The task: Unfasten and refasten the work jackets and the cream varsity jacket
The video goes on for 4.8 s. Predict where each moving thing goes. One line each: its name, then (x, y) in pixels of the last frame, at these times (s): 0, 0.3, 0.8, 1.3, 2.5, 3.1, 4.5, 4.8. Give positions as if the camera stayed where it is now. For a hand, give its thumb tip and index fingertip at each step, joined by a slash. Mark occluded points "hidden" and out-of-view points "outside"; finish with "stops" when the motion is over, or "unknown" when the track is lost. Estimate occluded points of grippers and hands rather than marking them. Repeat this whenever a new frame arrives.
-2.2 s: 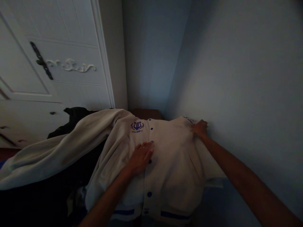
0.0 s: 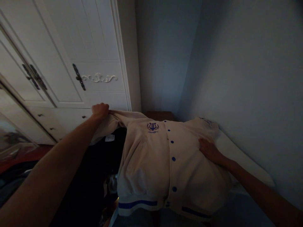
cream varsity jacket: (170, 158) (170, 158) (169, 159) (168, 160) (168, 159) (168, 162) (168, 164) (168, 164)
left hand: (117, 105)/(108, 109) (112, 100)/(110, 102) (151, 144)/(152, 133) (147, 149)/(146, 142) (168, 158)/(167, 147) (164, 218)/(166, 226) outside outside
right hand: (199, 148)/(197, 141) (199, 148)/(196, 140) (200, 146)/(197, 141) (172, 163)/(169, 150) (167, 147)/(164, 141) (179, 210)/(175, 202) outside/(180, 212) outside/(184, 217)

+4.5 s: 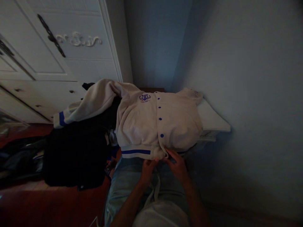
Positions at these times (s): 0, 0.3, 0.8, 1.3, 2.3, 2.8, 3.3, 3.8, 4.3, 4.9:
right hand: (164, 158)/(163, 149) (167, 159)/(165, 150) (159, 165)/(164, 146) (177, 153)/(180, 148) (156, 101)/(159, 99) (157, 93)/(159, 93) (155, 98)/(156, 94) (159, 161)/(157, 148) (167, 156)/(165, 152) (182, 149)/(182, 149)

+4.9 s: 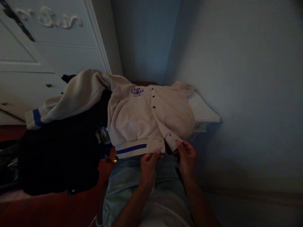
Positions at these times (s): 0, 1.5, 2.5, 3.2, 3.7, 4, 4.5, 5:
left hand: (160, 149)/(160, 154) (166, 152)/(169, 151) (163, 157)/(165, 149) (164, 156)/(164, 150) (146, 141)/(151, 142) (153, 140)/(154, 141) (156, 142)/(152, 138) unknown
right hand: (177, 142)/(177, 142) (168, 149)/(167, 145) (170, 146)/(164, 141) (167, 148)/(163, 145) (160, 153)/(156, 153) (159, 147)/(155, 146) (159, 137)/(160, 132) (164, 138)/(166, 134)

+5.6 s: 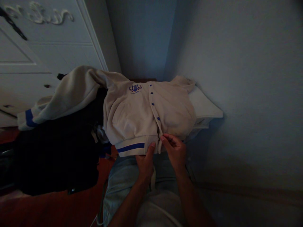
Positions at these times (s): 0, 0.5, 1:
left hand: (153, 142)/(150, 141) (153, 143)/(151, 143) (156, 146)/(152, 150)
right hand: (162, 137)/(163, 135) (162, 139)/(160, 131) (162, 137)/(155, 136)

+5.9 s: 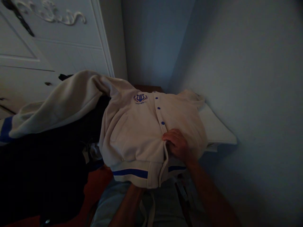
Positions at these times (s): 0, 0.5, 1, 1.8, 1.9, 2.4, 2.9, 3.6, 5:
cream varsity jacket: (154, 129) (151, 126) (150, 125) (154, 125) (154, 125) stops
right hand: (167, 140)/(161, 141) (158, 124)/(160, 118) (164, 122)/(161, 115) (161, 121)/(160, 123) (161, 121)/(160, 123) (161, 120)/(155, 116) (160, 117)/(156, 118) (160, 119)/(157, 121) (162, 106)/(158, 99)

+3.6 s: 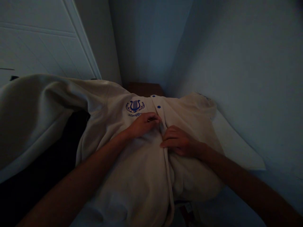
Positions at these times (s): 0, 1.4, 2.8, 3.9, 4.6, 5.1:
left hand: (159, 122)/(161, 123) (157, 119)/(153, 122) (161, 120)/(161, 123) (160, 126)/(160, 128) (165, 133)/(160, 119) (166, 144)/(161, 128)
right hand: (166, 146)/(161, 148) (167, 122)/(160, 109) (168, 120)/(166, 122) (162, 124)/(160, 125) (170, 109)/(169, 105) (168, 119)/(167, 114)

